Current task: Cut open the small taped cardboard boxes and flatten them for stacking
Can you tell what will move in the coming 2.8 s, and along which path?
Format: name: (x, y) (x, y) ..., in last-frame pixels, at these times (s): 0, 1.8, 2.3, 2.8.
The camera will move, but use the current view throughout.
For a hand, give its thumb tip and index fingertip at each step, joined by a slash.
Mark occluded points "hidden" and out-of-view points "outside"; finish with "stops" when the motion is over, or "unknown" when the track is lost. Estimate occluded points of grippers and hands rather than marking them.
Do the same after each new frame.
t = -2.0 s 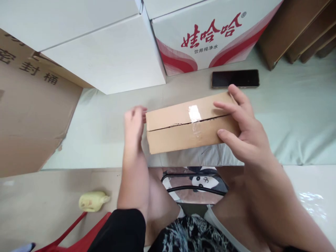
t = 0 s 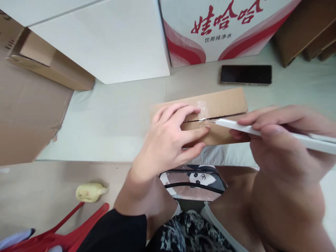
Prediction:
small brown cardboard box: (201, 118) (201, 117) (205, 118) (196, 112)
white utility knife: (278, 136) (286, 138) (259, 100) hidden
left hand: (204, 141)/(208, 130) (203, 139)/(206, 131) (168, 120)/(165, 127) (141, 99)/(151, 108)
right hand: (258, 125)/(253, 131) (259, 122)/(250, 130) (246, 107)/(252, 98) (234, 114)/(232, 109)

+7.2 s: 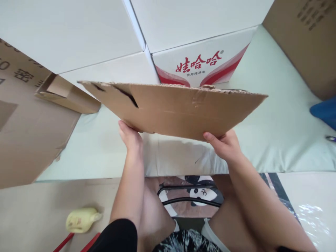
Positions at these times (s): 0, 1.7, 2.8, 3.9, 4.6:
small brown cardboard box: (176, 109) (290, 36) (251, 59) stops
small cardboard box with torn seam: (69, 95) (69, 95) (69, 95) (69, 95) (76, 99)
left hand: (115, 120)/(129, 118) (262, 59)/(249, 72) (180, 115)/(180, 102) (56, 103)/(54, 106) (66, 90)/(56, 93)
right hand: (204, 133)/(201, 129) (257, 107)/(258, 95) (209, 120)/(208, 114) (166, 143)/(165, 139) (168, 145)/(166, 143)

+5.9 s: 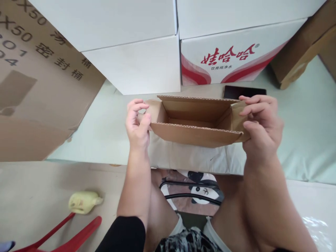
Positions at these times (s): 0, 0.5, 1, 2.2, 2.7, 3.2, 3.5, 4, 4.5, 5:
small cardboard box with torn seam: (195, 122) (197, 122) (198, 120) (198, 147) (185, 126) (189, 131) (192, 133) stops
left hand: (150, 115)/(147, 108) (149, 120)/(156, 111) (166, 122)/(169, 116) (165, 135)/(170, 120) unknown
right hand: (243, 125)/(238, 120) (237, 131)/(221, 109) unknown

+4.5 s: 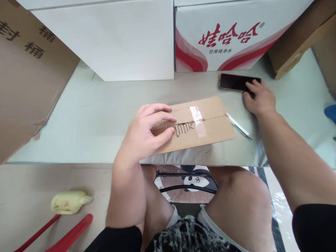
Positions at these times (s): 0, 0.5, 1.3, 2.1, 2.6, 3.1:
white utility knife: (239, 127) (235, 123) (250, 128) (264, 121) (288, 117) hidden
left hand: (171, 127)/(175, 124) (172, 128)/(176, 125) (173, 131)/(176, 127) (196, 156)/(205, 138) (198, 155)/(204, 138) (145, 120)/(142, 130)
right hand: (240, 94)/(243, 84) (228, 124)/(235, 120) (235, 110)/(248, 115) (223, 112)/(231, 117) (276, 103)/(289, 112) (219, 113)/(217, 108)

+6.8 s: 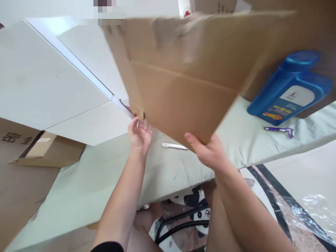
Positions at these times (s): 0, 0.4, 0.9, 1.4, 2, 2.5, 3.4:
small cardboard box with torn seam: hidden (303, 37) (203, 70) (195, 72) (207, 66) (207, 66) hidden
left hand: (134, 118)/(140, 118) (205, 122)/(206, 120) (218, 111)/(217, 111) (219, 113)/(217, 114) (197, 145)/(194, 154) (149, 162)/(152, 171) (62, 196)/(67, 203)

